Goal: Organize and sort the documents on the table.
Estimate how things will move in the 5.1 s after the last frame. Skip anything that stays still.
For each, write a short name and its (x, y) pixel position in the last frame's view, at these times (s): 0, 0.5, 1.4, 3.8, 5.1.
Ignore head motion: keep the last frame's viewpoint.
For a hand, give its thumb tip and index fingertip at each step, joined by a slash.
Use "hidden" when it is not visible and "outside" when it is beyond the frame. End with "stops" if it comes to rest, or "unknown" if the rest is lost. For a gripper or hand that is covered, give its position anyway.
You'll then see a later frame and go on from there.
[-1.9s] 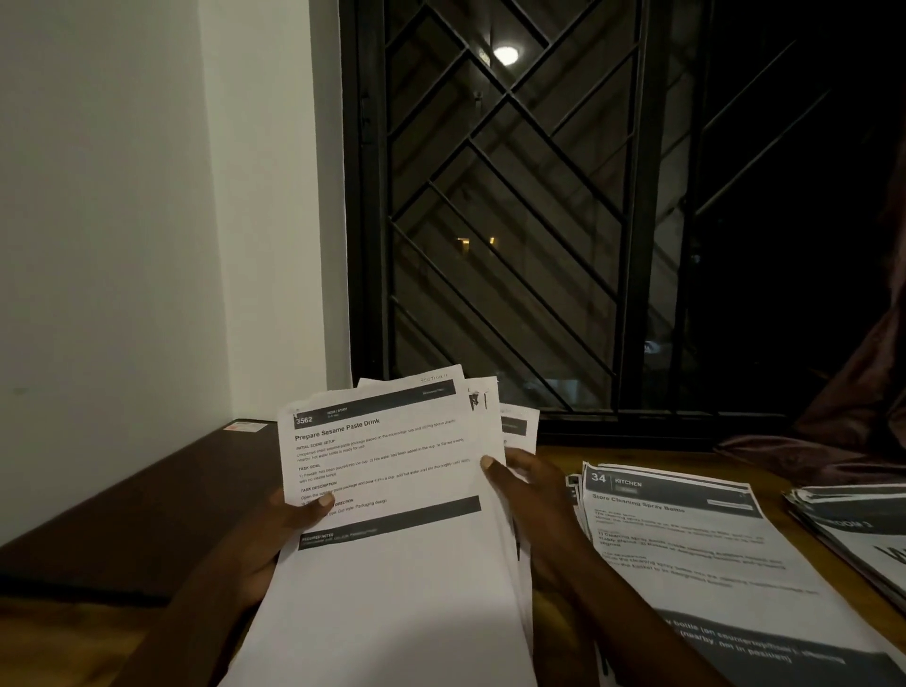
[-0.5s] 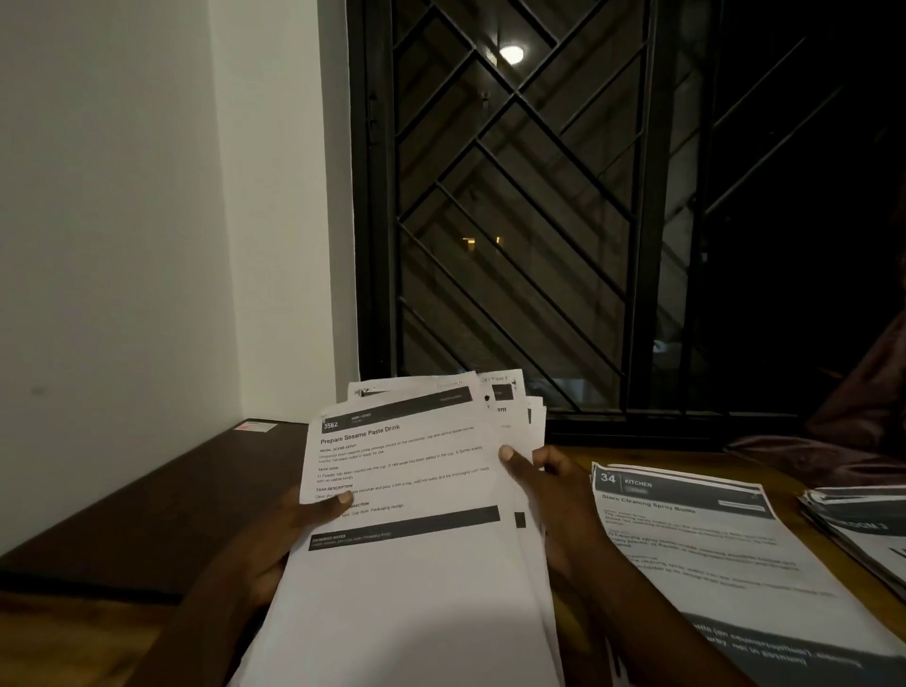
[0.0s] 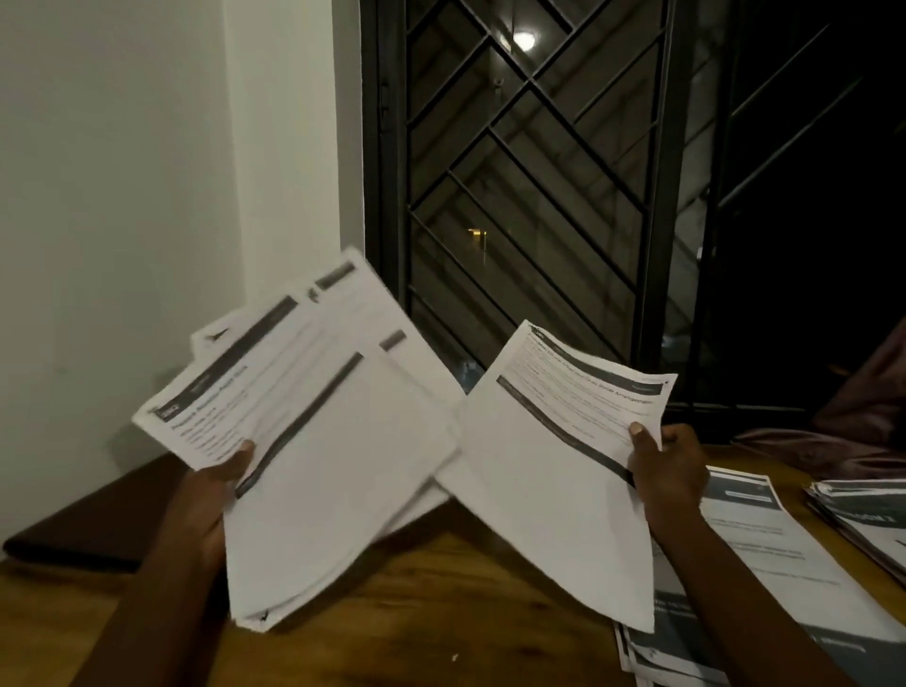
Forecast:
stack of printed sheets: (388, 488) (359, 454) (407, 513) (370, 514) (382, 510)
single printed sheet: (559, 460) (448, 584) hidden hidden hidden
right hand: (641, 423)/(650, 435) (516, 475)/(530, 475) (511, 447)/(537, 458) (527, 478)/(528, 467) (521, 498)/(549, 483)

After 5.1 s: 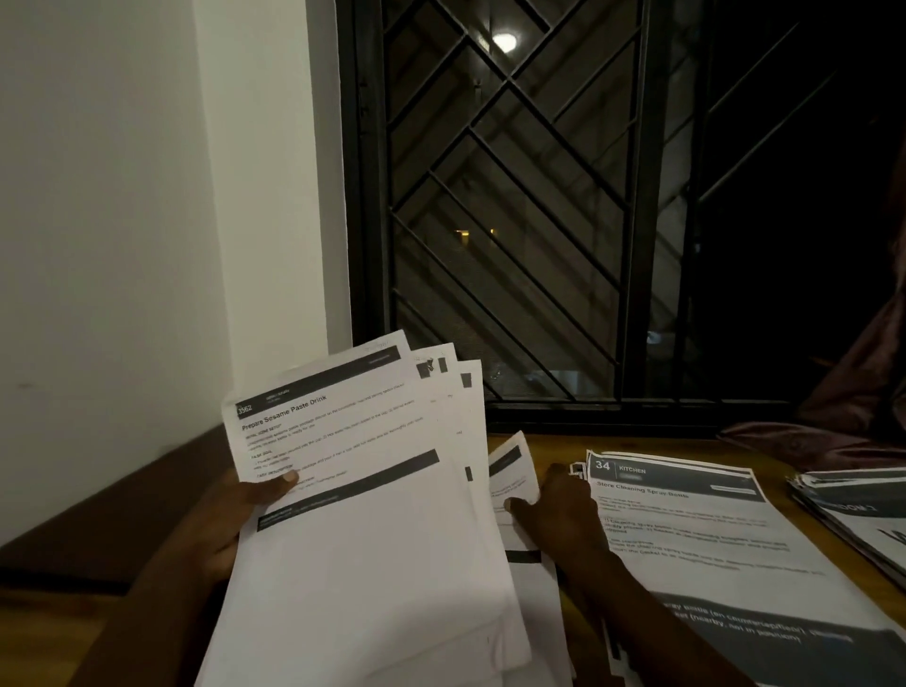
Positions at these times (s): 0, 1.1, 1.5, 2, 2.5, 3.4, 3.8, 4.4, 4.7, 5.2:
stack of printed sheets: (368, 517) (394, 526) (394, 529) (284, 468) (383, 527) (389, 529) (408, 522) (294, 490) (278, 489) (435, 550)
single printed sheet: (520, 552) hidden hidden (440, 584) hidden hidden hidden hidden hidden hidden
sesame paste drink instruction sheet: hidden hidden (423, 510) (546, 454) (515, 506) hidden hidden (459, 629) hidden hidden
single printed sheet: hidden hidden hidden hidden hidden hidden hidden (520, 487) (462, 551) hidden
left hand: (301, 484)/(315, 440) (339, 472)/(343, 453) (322, 474)/(332, 452) (216, 464)/(233, 442) (301, 477)/(305, 465) (317, 479)/(326, 465) (333, 478)/(338, 452) (239, 451)/(250, 430) (272, 460)/(280, 440) (381, 506)/(372, 462)
right hand: (509, 500)/(537, 484) (482, 456)/(497, 432) (483, 469)/(502, 454) (604, 454)/(609, 445) (496, 499)/(529, 468) (490, 452)/(523, 419) (508, 437)/(501, 454) (604, 457)/(597, 453) (541, 492)/(551, 480) (533, 488)/(541, 487)

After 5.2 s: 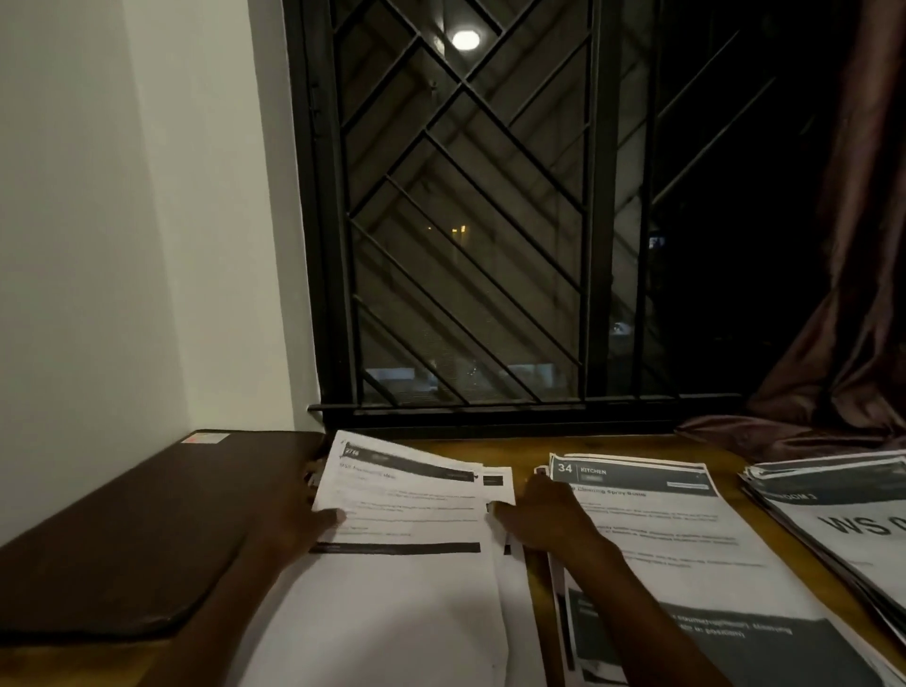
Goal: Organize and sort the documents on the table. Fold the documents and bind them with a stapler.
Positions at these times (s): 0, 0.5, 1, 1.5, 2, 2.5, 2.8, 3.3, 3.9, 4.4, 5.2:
stack of printed sheets: (396, 567) (394, 580) (393, 513) (383, 328) (386, 427) (382, 435) (382, 395) (384, 433) (380, 439) (395, 588) (403, 597)
left hand: (341, 524)/(331, 479) (344, 538)/(340, 516) (346, 454)/(349, 439) (343, 307)/(337, 270) (313, 359)/(308, 341) (340, 394)/(327, 367) (313, 335)/(297, 303) (318, 354)/(316, 335) (310, 369)/(333, 355) (347, 520)/(353, 512) (355, 493)/(359, 478)
right hand: (494, 498)/(503, 495) (464, 520)/(481, 502) (456, 498)/(445, 478) (444, 322)/(440, 304) (443, 377)/(452, 367) (435, 375)/(457, 358) (440, 326)/(458, 301) (443, 351)/(461, 334) (441, 338)/(437, 326) (465, 456)/(454, 463) (473, 477)/(484, 463)

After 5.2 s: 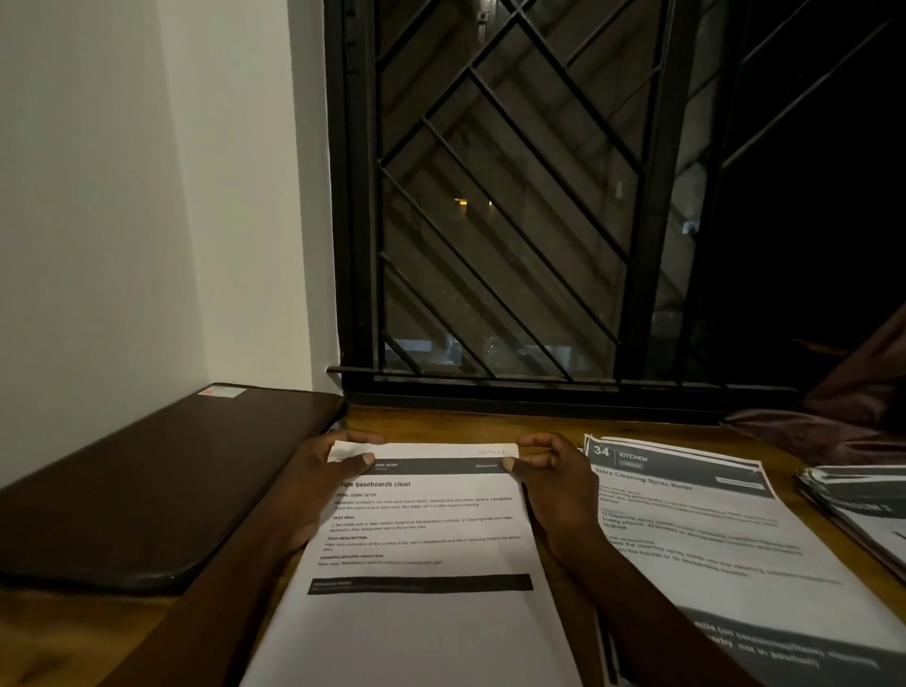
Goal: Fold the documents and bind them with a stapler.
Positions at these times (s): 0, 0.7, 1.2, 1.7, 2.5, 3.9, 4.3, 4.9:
stack of printed sheets: (420, 574) (421, 572) (424, 567) (423, 566) (425, 565) (424, 555) stops
left hand: (375, 460)/(380, 445) (369, 454)/(374, 442) (368, 453)/(372, 441) (363, 452)/(367, 438) stops
right hand: (502, 454)/(516, 439) (499, 459)/(505, 449) (494, 465)/(497, 467) (466, 454)/(475, 468) (505, 441)/(520, 422) (505, 451)/(504, 456) (517, 437)/(519, 425) (488, 456)/(489, 461)

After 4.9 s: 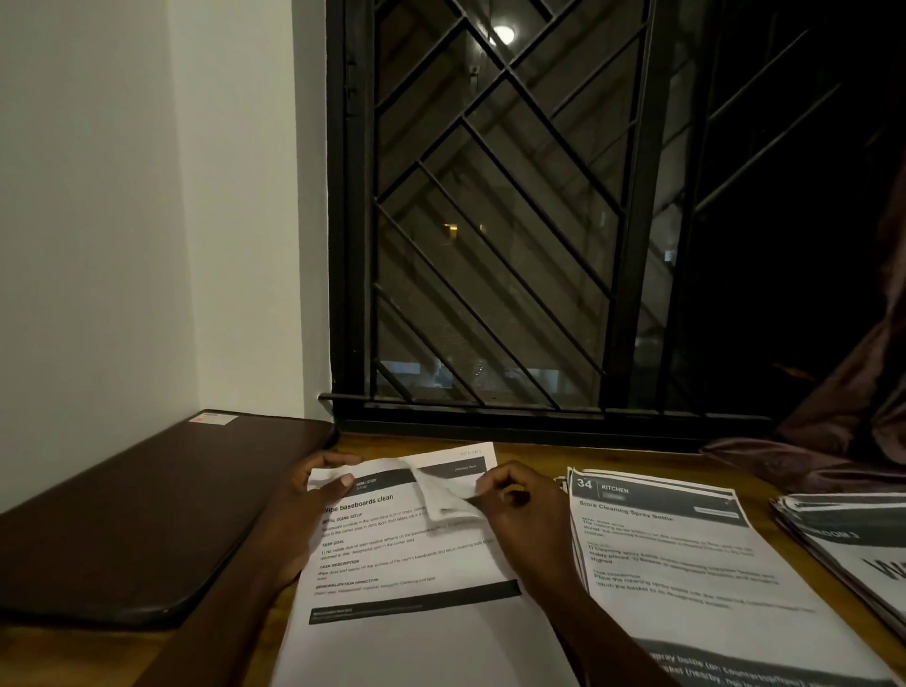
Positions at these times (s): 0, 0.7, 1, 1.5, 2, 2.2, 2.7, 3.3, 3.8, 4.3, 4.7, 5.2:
stack of printed sheets: (415, 585) (414, 587) (414, 587) (415, 588) (414, 585) (412, 585) (426, 562) (396, 372) (408, 410) (394, 403) (407, 420) (422, 402)
left hand: (352, 481)/(357, 470) (365, 479)/(358, 467) (352, 479)/(356, 465) (352, 481)/(355, 467) (352, 481)/(354, 467) (349, 481)/(351, 468) (333, 444)/(331, 417) (336, 310)/(331, 294) (350, 357)/(336, 338) (355, 335)/(351, 309) (299, 378)/(193, 294) (311, 370)/(304, 354)
right hand: (478, 487)/(479, 492) (481, 475)/(498, 465) (482, 490)/(486, 504) (476, 478)/(489, 486) (470, 491)/(481, 493) (460, 472)/(487, 459) (489, 463)/(474, 478) (455, 327)/(463, 304) (478, 341)/(493, 327) (498, 344)/(492, 296) (523, 411)/(520, 401) (528, 408)/(521, 389)

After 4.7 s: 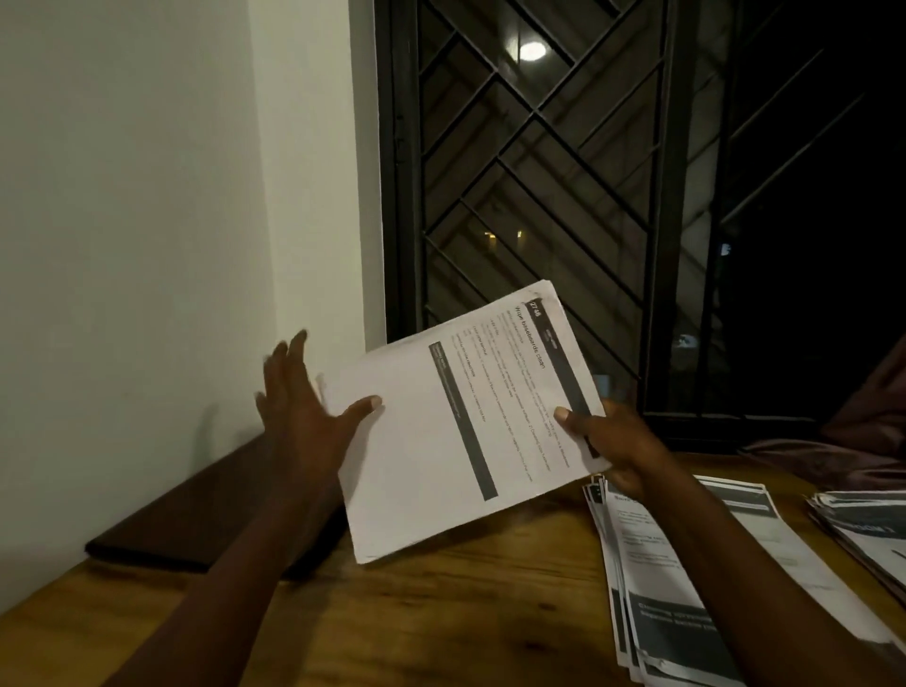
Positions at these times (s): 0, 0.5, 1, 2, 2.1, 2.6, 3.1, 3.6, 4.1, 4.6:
stack of printed sheets: (460, 421) (472, 407) (467, 437) (433, 436) (441, 443) (483, 575) (440, 594) (438, 594) (425, 571) (424, 578)
left hand: (377, 390)/(301, 330) (386, 383)/(379, 371) (395, 426)/(366, 416) (386, 499)/(381, 469) (395, 512)/(396, 476) (398, 444)/(369, 399) (471, 491)/(477, 497) (479, 486)/(482, 489) (444, 467)/(450, 472) (457, 476)/(460, 482)
right hand: (555, 413)/(552, 405) (559, 411)/(553, 394) (550, 429)/(550, 413) (564, 442)/(557, 446) (576, 437)/(567, 435) (546, 470)/(546, 486) (505, 465)/(495, 484) (496, 444)/(495, 435) unknown

